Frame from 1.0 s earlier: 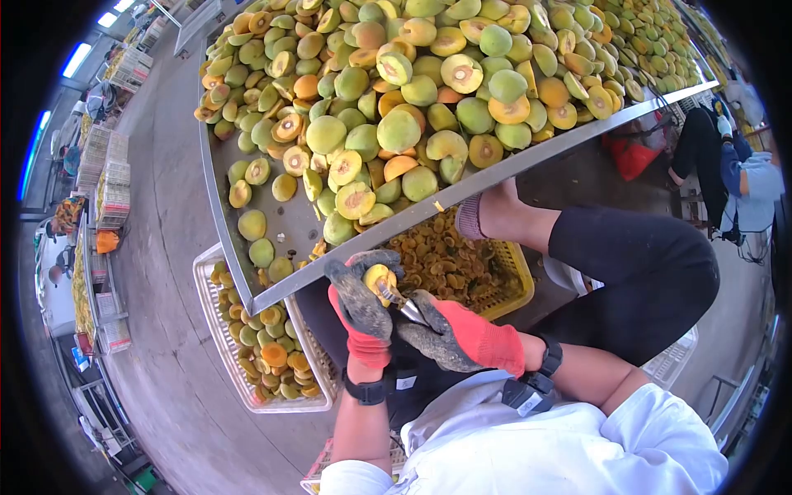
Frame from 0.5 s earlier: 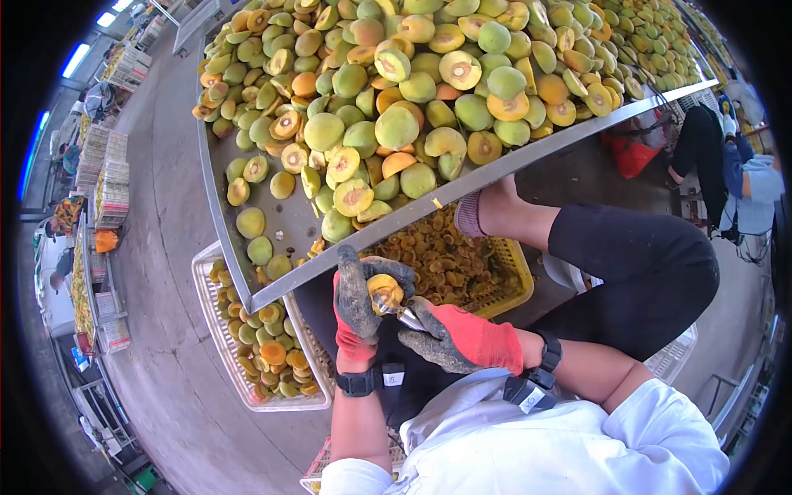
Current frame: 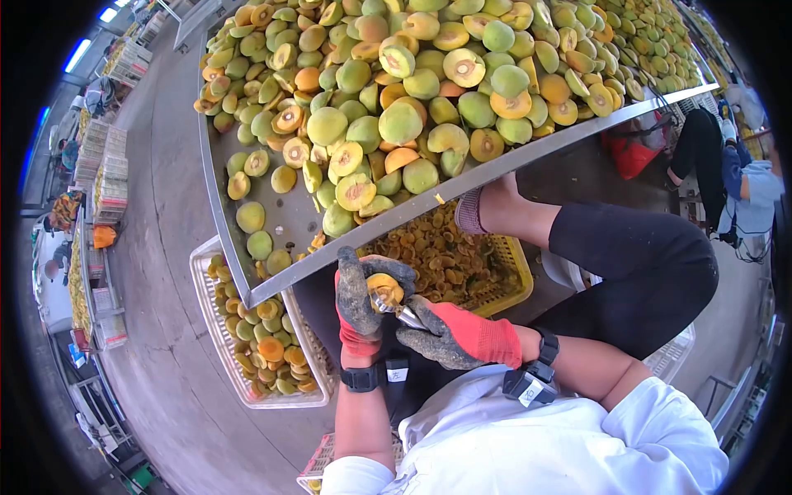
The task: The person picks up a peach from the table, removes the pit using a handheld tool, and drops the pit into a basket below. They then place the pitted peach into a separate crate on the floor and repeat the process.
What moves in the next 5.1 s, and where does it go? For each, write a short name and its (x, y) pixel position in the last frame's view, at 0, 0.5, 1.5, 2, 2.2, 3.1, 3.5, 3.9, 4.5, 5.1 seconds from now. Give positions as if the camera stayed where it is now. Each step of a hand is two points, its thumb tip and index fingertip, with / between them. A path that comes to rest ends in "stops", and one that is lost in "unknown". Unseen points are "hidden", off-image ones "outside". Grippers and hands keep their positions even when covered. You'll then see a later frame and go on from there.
metal pitting tool: (403, 314) (406, 309) (405, 314) (400, 315) (404, 315) (404, 287) (430, 251) (440, 232) (427, 254) (433, 263)
yellow peach half: (385, 291) (385, 283) (392, 291) (384, 291) (387, 290) (372, 293) (312, 322) hidden hidden hidden
yellow-green peach half: (250, 217) (250, 217) (250, 217) (250, 217) (250, 217) (250, 217) (250, 217) (250, 217) (269, 225) (313, 244)
left hand: (345, 252)/(401, 274) (338, 268)/(391, 263) (372, 247)/(402, 275) (354, 246)/(398, 278) (340, 256)/(390, 266) (320, 270)/(368, 275) (263, 306)/(309, 304) (237, 236)/(213, 228) (252, 215)/(244, 192) (330, 237)/(306, 198)
right hand: (407, 341)/(404, 324) (407, 333)/(404, 327) (409, 341)/(406, 340) (408, 330)/(395, 336) (412, 339)/(396, 337) (417, 310)/(412, 295) (456, 252)/(438, 259) (457, 230)/(431, 246) (451, 252)/(434, 249) (435, 301)/(436, 273)

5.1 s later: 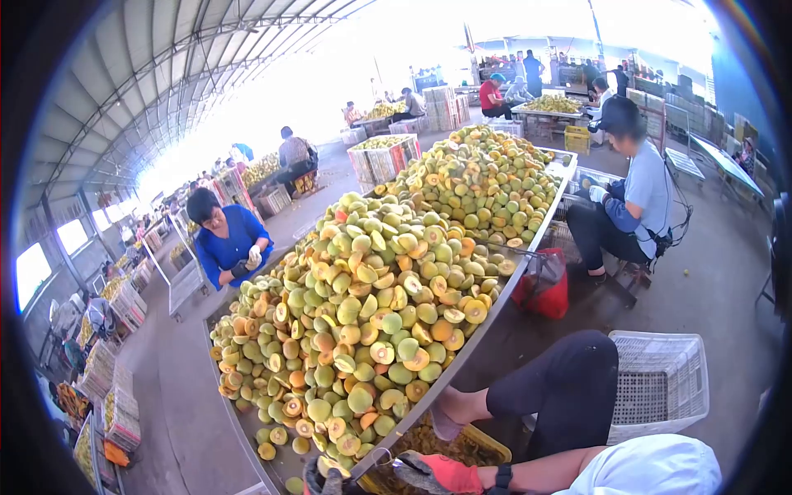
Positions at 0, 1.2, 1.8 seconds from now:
metal pitting tool: (397, 463) (398, 485) (408, 489)
yellow-green peach half: (329, 467) (373, 488) (377, 484)
left hand: (337, 462)/(320, 447) (353, 490)/(354, 475) (358, 493)/(366, 472)
right hand: (407, 480)/(403, 468) (418, 494)/(410, 483) outside

